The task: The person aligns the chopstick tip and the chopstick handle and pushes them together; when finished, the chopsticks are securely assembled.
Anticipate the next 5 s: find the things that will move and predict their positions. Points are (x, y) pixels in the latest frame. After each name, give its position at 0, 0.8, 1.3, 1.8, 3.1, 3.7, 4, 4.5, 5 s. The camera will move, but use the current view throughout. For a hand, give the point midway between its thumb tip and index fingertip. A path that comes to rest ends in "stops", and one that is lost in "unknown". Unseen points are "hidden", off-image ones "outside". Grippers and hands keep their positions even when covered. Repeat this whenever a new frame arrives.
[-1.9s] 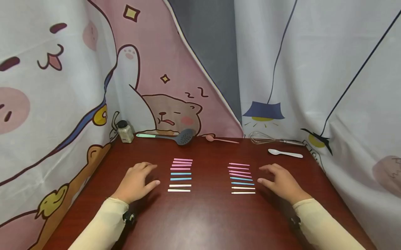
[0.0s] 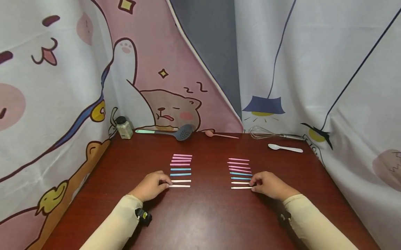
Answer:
white chopstick handle: (179, 186) (179, 186) (180, 187) (181, 187) (194, 166) (199, 170) stops
white chopstick tip: (242, 187) (242, 188) (242, 187) (242, 185) (229, 167) (226, 170) stops
left hand: (174, 186) (172, 187) (172, 188) (173, 187) (185, 169) (190, 173) stops
right hand: (255, 189) (257, 189) (258, 189) (257, 187) (245, 168) (242, 171) stops

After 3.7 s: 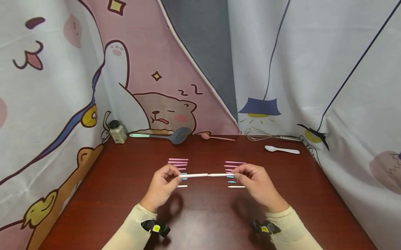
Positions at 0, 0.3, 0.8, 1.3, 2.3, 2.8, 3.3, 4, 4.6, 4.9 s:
white chopstick handle: (194, 175) (194, 176) (194, 175) (195, 175) (197, 178) (197, 178) (198, 179) (195, 178) (177, 175) (165, 171)
white chopstick tip: (222, 174) (223, 174) (223, 173) (223, 174) (226, 176) (226, 176) (226, 177) (223, 175) (202, 168) (189, 161)
left hand: (185, 178) (185, 178) (185, 178) (186, 178) (190, 180) (190, 179) (190, 180) (188, 181) (169, 179) (158, 176)
right hand: (239, 175) (239, 175) (239, 175) (238, 175) (236, 178) (236, 178) (235, 179) (236, 175) (253, 169) (256, 171)

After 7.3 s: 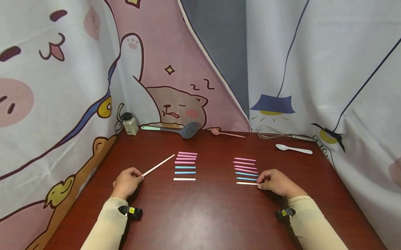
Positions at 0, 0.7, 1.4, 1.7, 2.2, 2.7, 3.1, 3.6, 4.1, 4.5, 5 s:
white chopstick handle: (185, 179) (185, 179) (185, 179) (187, 181) (186, 182) (199, 170) (214, 163) (217, 165) (219, 167) (216, 168) (214, 169)
white chopstick tip: (247, 183) (248, 185) (249, 184) (248, 183) (246, 181) (239, 172) (239, 168) (240, 169) (241, 171) stops
left hand: (146, 178) (145, 179) (175, 178) (180, 181) (179, 183) (189, 174) (201, 167) (202, 169) stops
right hand: (262, 187) (264, 188) (265, 187) (265, 186) (261, 184) (256, 178) (255, 174) (256, 175) (256, 176) (253, 176) (252, 174)

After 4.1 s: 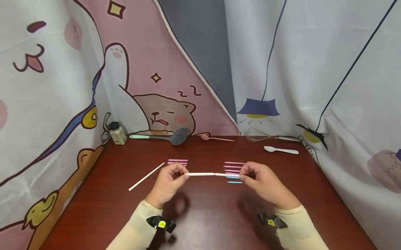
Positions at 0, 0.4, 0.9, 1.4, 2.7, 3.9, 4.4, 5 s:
white chopstick handle: (200, 174) (200, 175) (201, 174) (200, 174) (203, 175) (202, 174) (195, 173) (163, 168)
white chopstick tip: (228, 175) (227, 177) (230, 175) (231, 174) (232, 174) (232, 173) (224, 171) (188, 162)
left hand: (192, 175) (192, 176) (194, 176) (194, 175) (195, 176) (196, 176) (189, 176) (157, 172)
right hand: (245, 178) (242, 179) (241, 177) (240, 175) (239, 175) (239, 174) (241, 172) (249, 166)

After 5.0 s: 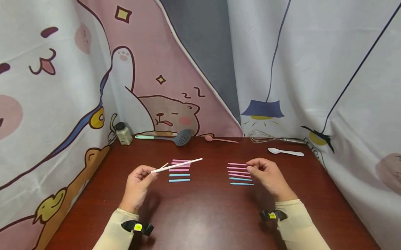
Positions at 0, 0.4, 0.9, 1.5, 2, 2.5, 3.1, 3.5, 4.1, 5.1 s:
white chopstick handle: (166, 168) (147, 167) (136, 169) (137, 173) (140, 175) stops
white chopstick tip: (190, 162) (170, 158) (156, 158) (155, 165) (157, 165) stops
left hand: (160, 172) (143, 172) (133, 174) (133, 177) (135, 182) (136, 184) (140, 181) (165, 176) (175, 181) (173, 181)
right hand: (252, 167) (253, 170) (253, 179) (253, 183) (253, 183) (253, 183) (252, 185) (254, 185) (255, 185) (256, 187)

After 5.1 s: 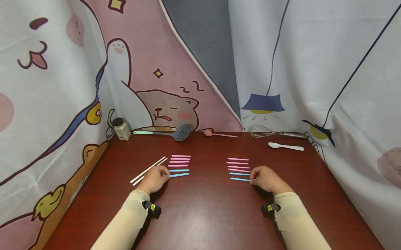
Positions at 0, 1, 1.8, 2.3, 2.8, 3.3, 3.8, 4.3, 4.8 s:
blue chopstick handle: (179, 175) (199, 169) (201, 171) (202, 174) (203, 173) stops
blue chopstick tip: (241, 179) (230, 169) (228, 173) (228, 175) (229, 172) (230, 171) stops
left hand: (173, 177) (191, 171) stops
right hand: (256, 182) (247, 173) (245, 175) (245, 176) (242, 174) (240, 172) stops

